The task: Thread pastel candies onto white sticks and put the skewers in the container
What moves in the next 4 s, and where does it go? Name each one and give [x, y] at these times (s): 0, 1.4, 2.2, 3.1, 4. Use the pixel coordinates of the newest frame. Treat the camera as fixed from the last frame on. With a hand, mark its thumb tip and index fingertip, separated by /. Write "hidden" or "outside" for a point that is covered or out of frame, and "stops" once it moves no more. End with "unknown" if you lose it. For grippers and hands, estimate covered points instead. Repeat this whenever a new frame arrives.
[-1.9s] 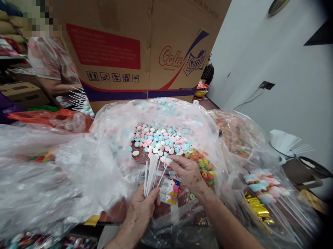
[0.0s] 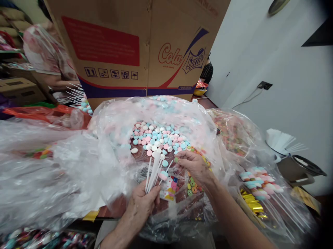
bundle of white sticks: [153, 174] [143, 172] stops
white candy skewer stick: [164, 175] [156, 171] stops
pink and blue candy pair: [163, 176] [156, 171] stops
green ring candy: [176, 160] [158, 165] stops
left hand: [163, 185]/[159, 195] [156, 181]/[153, 195] stops
right hand: [177, 160]/[176, 158] [165, 156]/[162, 151] [177, 156]/[174, 158] [177, 156]/[176, 158] [179, 157]/[177, 156]

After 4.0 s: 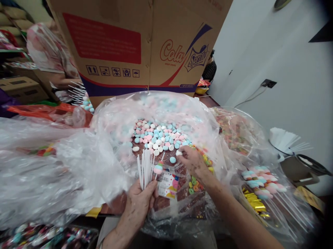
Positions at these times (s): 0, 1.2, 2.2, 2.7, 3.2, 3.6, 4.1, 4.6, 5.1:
bundle of white sticks: [146, 170] hidden [151, 170] [149, 170] [148, 169] [148, 170] [148, 169] [153, 171] [153, 171]
white candy skewer stick: [158, 169] hidden [162, 171] [158, 175] [160, 171] [160, 171] [160, 171] [164, 172] [164, 173]
pink and blue candy pair: [158, 169] hidden [161, 171] [158, 177] [158, 175] [158, 175] [159, 175] [161, 176] [162, 177]
green ring candy: [160, 163] hidden [164, 166] [162, 168] [160, 171] [160, 171] [161, 170] [164, 171] [164, 173]
white and blue candy pair: [179, 153] [173, 153] [169, 157] [160, 169] [163, 166] [162, 166] [163, 165] [166, 167] [167, 168]
orange ring candy: hidden hidden hidden hidden hidden hidden hidden [177, 155] [171, 159]
right hand: [180, 155]/[178, 154] [174, 153]/[171, 150] [170, 158]/[163, 152] [163, 170]/[152, 165] unknown

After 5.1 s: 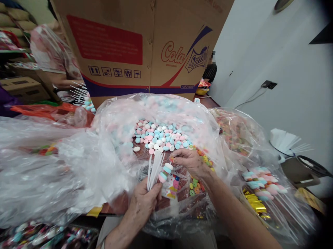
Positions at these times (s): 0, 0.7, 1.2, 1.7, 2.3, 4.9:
right hand: [172, 161]/[171, 159] [183, 152]/[180, 153] [177, 152]/[172, 154] [179, 154]/[173, 155] [178, 158]/[172, 157] unknown

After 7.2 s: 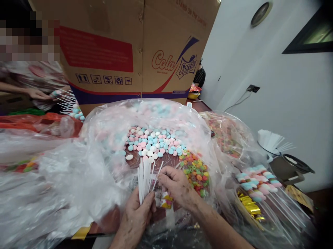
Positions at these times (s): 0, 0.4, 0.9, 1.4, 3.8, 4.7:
right hand: [160, 172]/[162, 180] [180, 165]/[175, 163] [169, 153]/[167, 155] [167, 162]/[165, 165] [137, 124]/[138, 122] [168, 153]/[164, 153]

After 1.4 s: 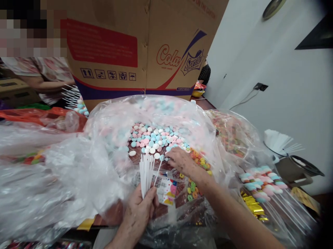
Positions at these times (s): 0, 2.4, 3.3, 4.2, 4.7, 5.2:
left hand: [158, 185]/[155, 189] [153, 187]/[158, 185] [156, 186]/[155, 192] [157, 186]/[155, 195] stops
right hand: [170, 160]/[167, 162] [141, 120]/[142, 118] [171, 151]/[166, 151] [173, 169]/[172, 174] [169, 166]/[166, 170] [169, 162]/[168, 163]

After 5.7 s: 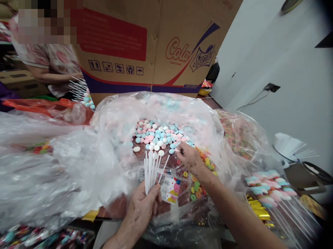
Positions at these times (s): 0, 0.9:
right hand: [179, 151]/[179, 153] [174, 153]/[172, 153]

